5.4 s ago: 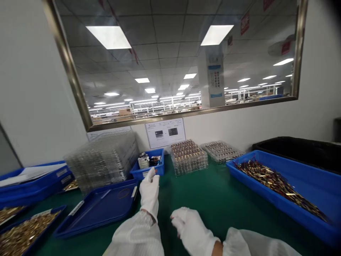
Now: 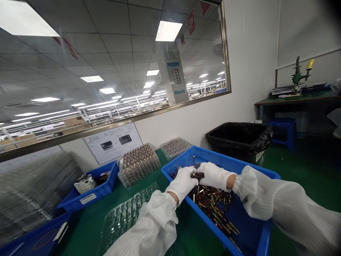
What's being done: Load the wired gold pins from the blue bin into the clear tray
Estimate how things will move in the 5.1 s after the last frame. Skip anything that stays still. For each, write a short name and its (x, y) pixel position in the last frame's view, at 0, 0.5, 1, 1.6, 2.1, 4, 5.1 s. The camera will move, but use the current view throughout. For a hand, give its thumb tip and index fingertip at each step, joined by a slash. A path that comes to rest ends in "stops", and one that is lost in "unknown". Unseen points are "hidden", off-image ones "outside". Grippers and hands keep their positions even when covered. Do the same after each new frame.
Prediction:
bunch of wired gold pins: (197, 176) (197, 173) (191, 176) (176, 152) (183, 150) (180, 159) (82, 227)
left hand: (197, 183)/(200, 175) (195, 175)/(195, 169) (192, 165)/(187, 153) (183, 154)/(183, 151) (188, 148)/(188, 148) (180, 137)/(181, 137) (89, 224)/(96, 220)
right hand: (200, 185)/(195, 175) (203, 187)/(194, 170) (196, 176)/(194, 174) (179, 146)/(177, 144) (184, 151)/(184, 147) (179, 151)/(177, 157) (66, 253)/(55, 224)

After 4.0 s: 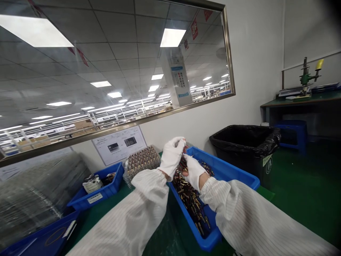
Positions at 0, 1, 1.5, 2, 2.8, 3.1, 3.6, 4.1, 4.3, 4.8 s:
bunch of wired gold pins: (183, 161) (90, 223) hidden hidden hidden (107, 228) (106, 229) (106, 229) (106, 228) (98, 230)
left hand: (183, 139)/(184, 139) (96, 221)/(103, 218) (103, 228)/(105, 219) (104, 221)/(108, 212) unknown
right hand: (182, 153)/(180, 159) (76, 247)/(66, 219) outside/(62, 241) (85, 254)/(67, 236) (92, 249)/(101, 197) (91, 255)/(88, 215) (83, 254)/(86, 234) (81, 253)/(89, 236) (82, 251)/(89, 234) (81, 250)/(88, 233)

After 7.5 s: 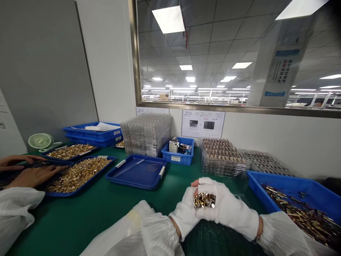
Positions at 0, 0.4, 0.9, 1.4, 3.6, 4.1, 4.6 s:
left hand: (207, 205)/(204, 191) (210, 205)/(207, 193) (206, 199)/(206, 191) (205, 199)/(204, 190) unknown
right hand: (199, 217)/(194, 203) (200, 213)/(195, 203) (200, 213)/(194, 207) (199, 211)/(194, 203) (197, 206)/(192, 185) (198, 218)/(191, 189) (199, 192)/(191, 179)

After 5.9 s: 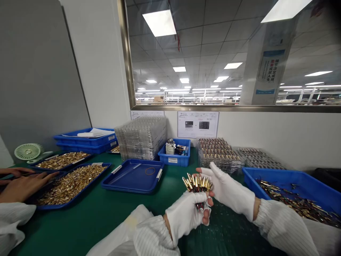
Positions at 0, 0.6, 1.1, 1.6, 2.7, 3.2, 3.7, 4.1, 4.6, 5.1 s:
bunch of wired gold pins: (198, 186) (203, 190) (207, 197) (212, 201) (192, 178) (190, 178) (191, 179) (191, 178) (179, 174) (180, 174)
small bunch of wired gold pins: hidden hidden hidden hidden hidden hidden (208, 176) (208, 177) (214, 178) (198, 192)
left hand: (207, 195)/(212, 195) (210, 203)/(215, 200) (216, 215)/(221, 209) (218, 218)/(226, 215) (198, 180)/(198, 184) (197, 181)/(196, 185) (200, 181)/(199, 186) (202, 181)/(200, 187) (188, 175)/(188, 182) (188, 176)/(187, 179)
right hand: (215, 163)/(198, 170) (207, 173)/(200, 170) (204, 177)/(197, 175) (204, 177)/(196, 177) (201, 181)/(198, 175) (202, 180)/(201, 179) (200, 177)/(199, 169) (201, 179)/(202, 180) (210, 177)/(210, 178) (199, 196)/(196, 190)

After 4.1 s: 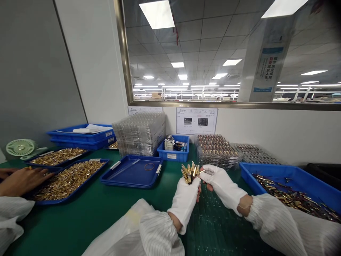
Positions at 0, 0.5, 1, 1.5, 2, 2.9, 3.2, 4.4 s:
bunch of wired gold pins: (191, 173) (179, 169) (179, 169) (180, 170) (181, 170) (182, 171) (182, 170) (194, 175)
small bunch of wired gold pins: (207, 171) (213, 172) (197, 186) (205, 187) (206, 187) (210, 185) (210, 184) (209, 191)
left hand: (201, 176)/(199, 182) (187, 170)/(188, 176) (187, 171)/(186, 173) (189, 172)/(188, 174) (190, 173)/(189, 175) (190, 174)/(189, 176) (191, 173)/(189, 176) (201, 179)/(200, 184)
right hand: (200, 174)/(201, 175) (208, 171)/(208, 172) (198, 190)/(194, 185) (210, 190)/(203, 184) (216, 191)/(204, 189) (214, 188)/(212, 188) (213, 189)/(212, 186) (208, 160)/(193, 171)

